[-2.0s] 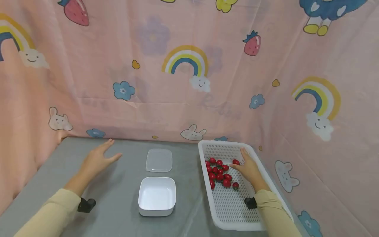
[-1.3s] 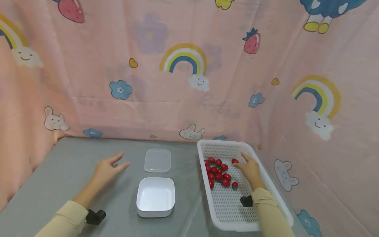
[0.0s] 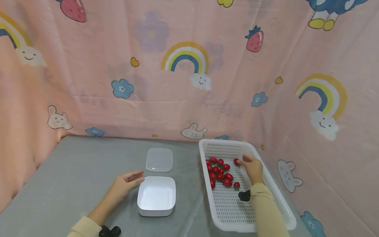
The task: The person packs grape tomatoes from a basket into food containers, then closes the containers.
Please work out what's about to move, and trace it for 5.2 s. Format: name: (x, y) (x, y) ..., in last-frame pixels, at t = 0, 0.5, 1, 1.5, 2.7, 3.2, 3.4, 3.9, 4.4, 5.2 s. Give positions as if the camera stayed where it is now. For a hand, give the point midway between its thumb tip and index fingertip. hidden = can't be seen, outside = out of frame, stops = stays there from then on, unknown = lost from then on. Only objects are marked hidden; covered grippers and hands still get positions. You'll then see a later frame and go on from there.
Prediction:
red grape tomato: (237, 161) (237, 161) (237, 161) (237, 162) (236, 163) (232, 153) (229, 149) (221, 145) (212, 143) (200, 148)
right hand: (246, 157) (245, 157) (244, 157) (243, 157) (241, 160) (237, 150) (234, 146) (227, 142) (218, 141) (205, 145)

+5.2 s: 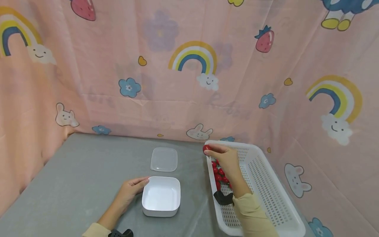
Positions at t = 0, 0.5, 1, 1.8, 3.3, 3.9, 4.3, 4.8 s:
red grape tomato: (207, 149) (197, 153) (183, 158) (165, 163) (155, 182) (153, 186) (151, 187) (151, 189)
right hand: (211, 147) (203, 151) (188, 156) (170, 161) (159, 180) (157, 184) stops

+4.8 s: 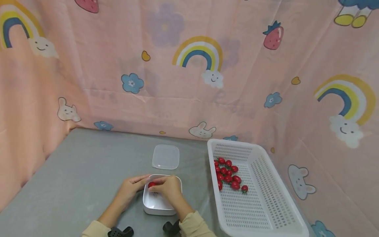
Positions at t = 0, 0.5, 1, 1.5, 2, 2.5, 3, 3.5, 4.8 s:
right hand: (157, 185) (157, 187) (157, 187) (157, 185) (159, 179) (164, 165) (173, 148) (185, 141) (227, 145)

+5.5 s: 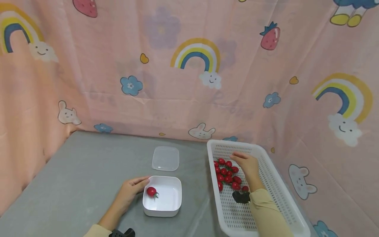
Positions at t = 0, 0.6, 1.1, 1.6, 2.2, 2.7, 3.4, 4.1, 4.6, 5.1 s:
red grape tomato: (235, 170) (235, 170) (235, 170) (235, 170) (234, 168) (234, 167) (233, 161) (230, 154) (225, 150) (218, 146)
right hand: (238, 153) (241, 157) (241, 161) (241, 164) (239, 165) (239, 165) (241, 157) (238, 150) (233, 147) (226, 143)

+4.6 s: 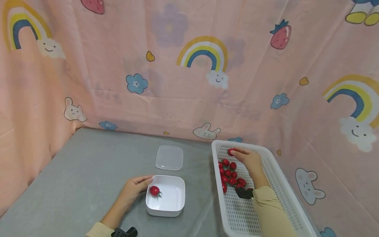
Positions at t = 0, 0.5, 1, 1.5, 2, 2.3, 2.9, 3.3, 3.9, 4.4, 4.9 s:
red grape tomato: (231, 152) (224, 148) (215, 147) (198, 149) (186, 153) (183, 156) (176, 162) (174, 163) (171, 169) (167, 179) (164, 181)
right hand: (238, 148) (232, 144) (222, 143) (204, 146) (192, 150) (189, 153) (183, 157) (181, 159) (177, 166) (174, 174) (170, 177)

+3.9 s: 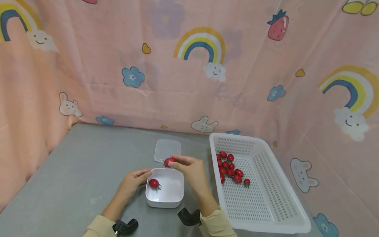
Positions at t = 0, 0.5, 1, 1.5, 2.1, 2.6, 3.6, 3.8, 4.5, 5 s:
red grape tomato: (169, 163) (166, 172) (163, 174) (161, 176) (159, 177) (158, 178) (155, 182) (155, 183) (160, 183) (160, 183)
right hand: (176, 159) (172, 168) (169, 171) (167, 172) (163, 174) (163, 175) (161, 180) (161, 180) (162, 176) (164, 158)

